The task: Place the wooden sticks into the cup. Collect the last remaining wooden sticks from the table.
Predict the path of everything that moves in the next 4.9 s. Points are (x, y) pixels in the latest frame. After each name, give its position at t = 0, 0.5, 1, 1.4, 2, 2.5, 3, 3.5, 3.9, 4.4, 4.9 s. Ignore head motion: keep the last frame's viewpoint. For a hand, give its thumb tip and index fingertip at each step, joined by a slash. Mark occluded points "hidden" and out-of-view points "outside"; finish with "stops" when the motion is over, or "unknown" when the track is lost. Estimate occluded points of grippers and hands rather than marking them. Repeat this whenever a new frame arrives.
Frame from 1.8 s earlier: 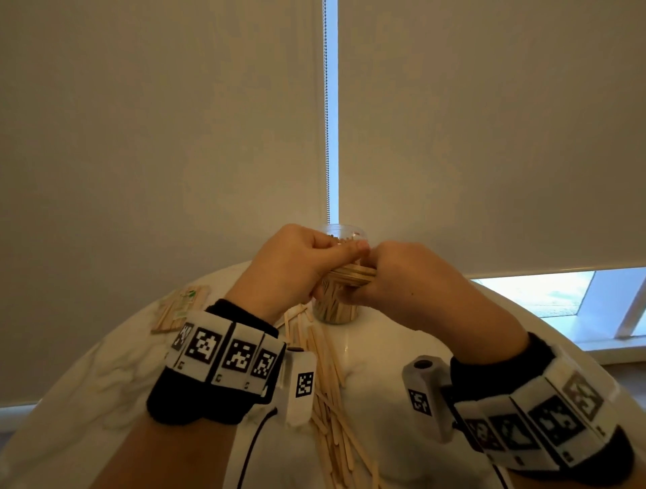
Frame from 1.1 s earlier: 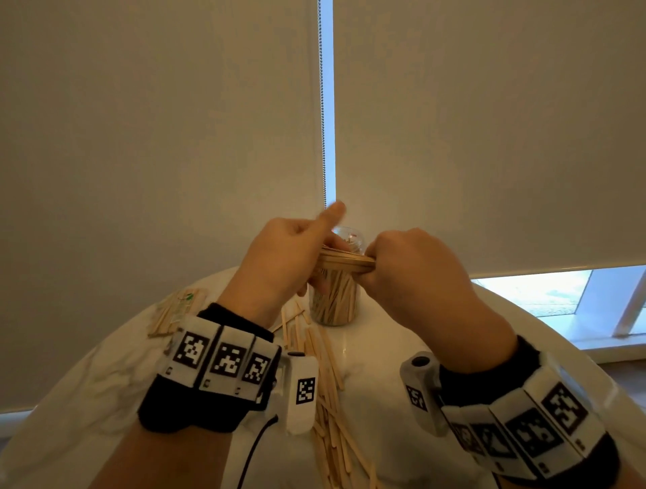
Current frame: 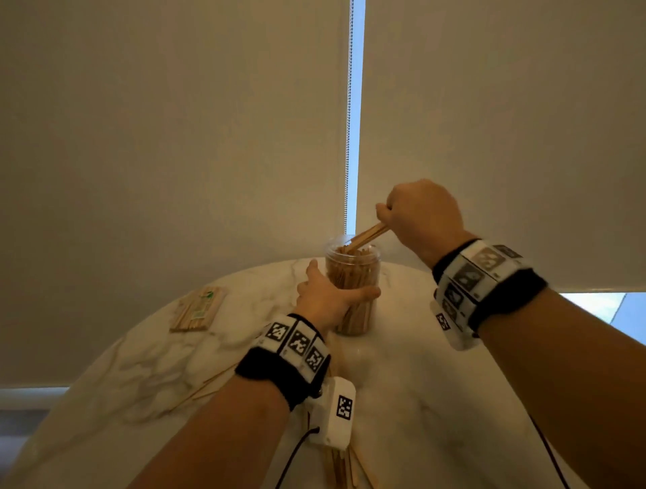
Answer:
bundle of wooden sticks: (370, 234) (352, 263) (351, 264) hidden hidden hidden hidden hidden hidden hidden hidden
bundle of wooden sticks: (338, 459) (338, 459) (338, 459) (338, 459) outside (290, 452) (297, 419) (314, 412) (335, 460) outside outside
left hand: (382, 288)/(313, 258) (373, 277)/(334, 256) (375, 281)/(333, 258) (337, 306)/(296, 286) unknown
right hand: (382, 202)/(396, 216) (335, 239)/(344, 239) (343, 245)/(341, 252) (342, 282)/(361, 299) (308, 421)/(319, 411) (314, 386)/(313, 389) (335, 342)/(334, 315) (343, 343)/(339, 333) (354, 357)/(360, 348) outside outside

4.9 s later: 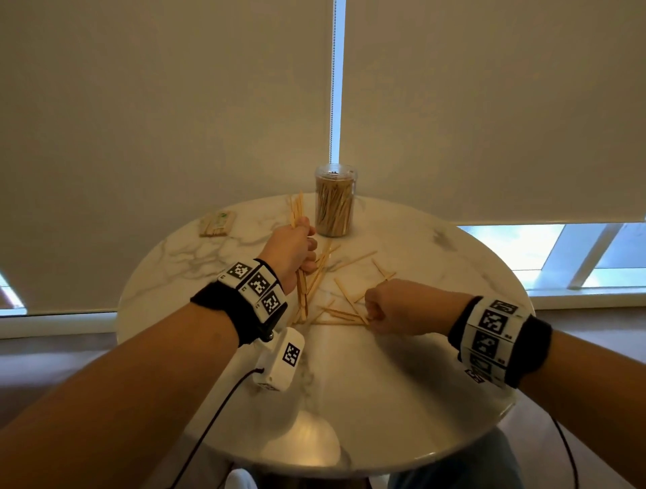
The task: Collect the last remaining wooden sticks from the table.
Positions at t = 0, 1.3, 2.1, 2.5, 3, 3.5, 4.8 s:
bundle of wooden sticks: (300, 257) (323, 166) (334, 141) (349, 162) (346, 175) (350, 152) (347, 161)
bundle of wooden sticks: (343, 308) (331, 245) stops
left hand: (304, 219)/(314, 233) (325, 158)/(342, 173) (354, 155)/(336, 178) (365, 183)/(351, 197) (363, 194)/(359, 155) (324, 114)/(328, 130) (351, 151)/(358, 174)
right hand: (372, 327)/(377, 318) (327, 184)/(330, 186) (369, 117)/(370, 118) (354, 131)/(347, 153) (349, 159)/(352, 181) (380, 136)/(386, 167) (367, 133)/(377, 170)

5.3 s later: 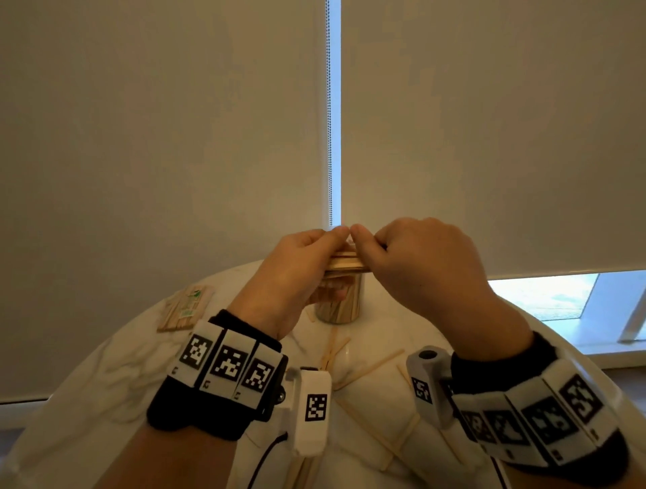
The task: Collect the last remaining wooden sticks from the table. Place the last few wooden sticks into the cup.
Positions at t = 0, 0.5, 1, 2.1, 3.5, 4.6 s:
bundle of wooden sticks: (347, 263) (316, 259) (395, 206) (339, 251) hidden hidden
bundle of wooden sticks: (353, 403) (353, 403) (353, 403) (353, 403) (353, 403) (318, 444)
left hand: (346, 224)/(360, 250) (309, 217)/(309, 252) (315, 239)/(310, 244) (360, 264)/(323, 238) (299, 309)/(312, 303) (338, 368)/(299, 374)
right hand: (354, 223)/(382, 266) (314, 251)/(360, 271) (402, 192)/(431, 229) (316, 229)/(325, 225) (348, 229)/(340, 213) (371, 415)/(437, 404)

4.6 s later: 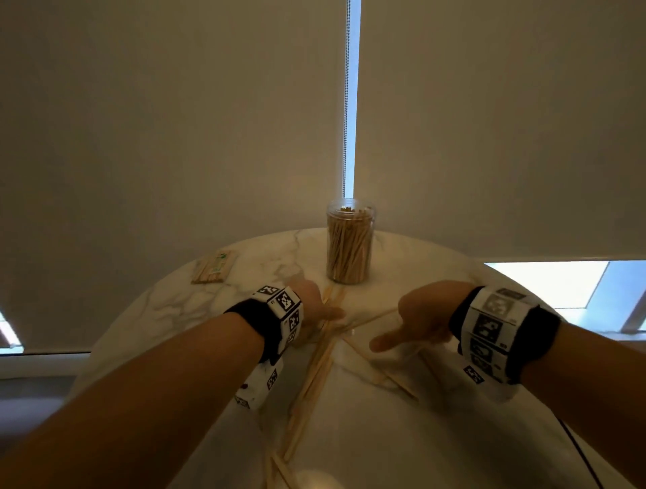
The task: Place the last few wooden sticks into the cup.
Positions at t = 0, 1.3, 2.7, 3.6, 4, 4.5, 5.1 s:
bundle of wooden sticks: (328, 348) (333, 314) (342, 289) (300, 372) (308, 362) (289, 338) (296, 313)
left hand: (345, 314)/(312, 319) (322, 302)/(328, 311) (349, 253)/(360, 275) (301, 391)/(285, 378) (292, 370)/(290, 365) (303, 340)/(287, 355) (303, 299)/(311, 301)
right hand: (370, 343)/(425, 339) (402, 321)/(404, 322) (356, 292)/(362, 318) (379, 396)/(383, 379) (380, 373)/(397, 373) (360, 371)/(382, 376) (385, 347)/(395, 352)

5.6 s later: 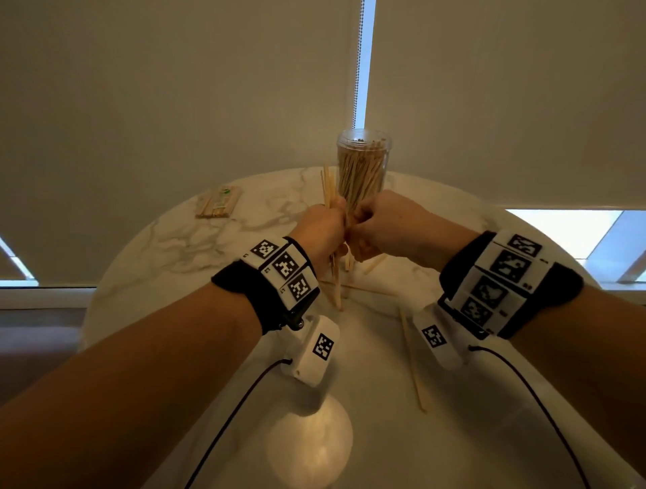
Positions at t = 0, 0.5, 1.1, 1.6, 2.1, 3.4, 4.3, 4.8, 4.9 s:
bundle of wooden sticks: (335, 232) (283, 248) (320, 250) (341, 228) (398, 298) (355, 209) (373, 150) (407, 155) (415, 151)
left hand: (339, 196)/(355, 221) (293, 235)/(298, 243) (327, 258)/(315, 259) (339, 248)/(326, 252) (408, 350)/(399, 329) (368, 200)/(369, 217) (370, 139)/(397, 160) (425, 146)/(409, 185) (435, 151)/(416, 186)
right hand: (352, 233)/(351, 239) (336, 238)/(379, 250) (395, 267)/(398, 269) (405, 267)/(421, 268) (441, 301)/(444, 303) (461, 293)/(476, 289) (377, 141)/(375, 145) (407, 96)/(434, 62) (412, 80)/(436, 38)

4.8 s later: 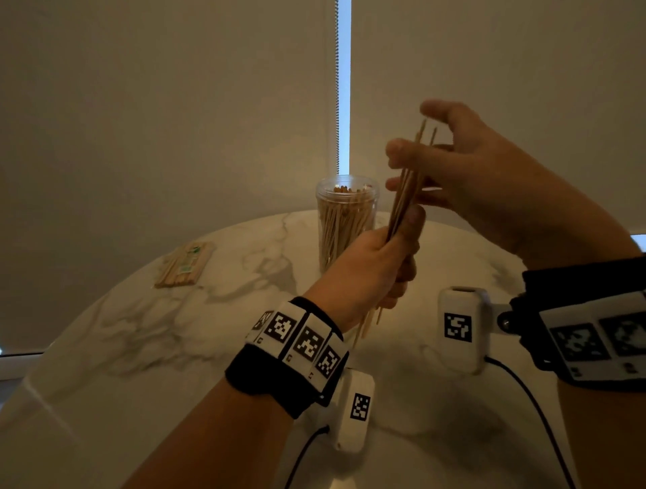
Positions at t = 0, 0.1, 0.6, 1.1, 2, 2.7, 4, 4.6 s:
bundle of wooden sticks: (398, 217) (407, 213) (337, 197) (275, 177) (314, 219) (338, 220) (343, 215) (356, 181)
left hand: (419, 206)/(404, 255) (434, 212)/(413, 258) (359, 171)/(364, 204) (280, 151)/(299, 168) (187, 118)/(221, 140) (298, 135)/(321, 165) (317, 174)/(335, 205) (391, 199)/(312, 170)
right hand: (390, 146)/(420, 103) (396, 127)/(420, 75) (367, 125)/(388, 99) (303, 246)/(311, 244) (350, 248)/(353, 252) (345, 240)/(362, 236) (357, 175)/(384, 220) (349, 158)/(378, 155)

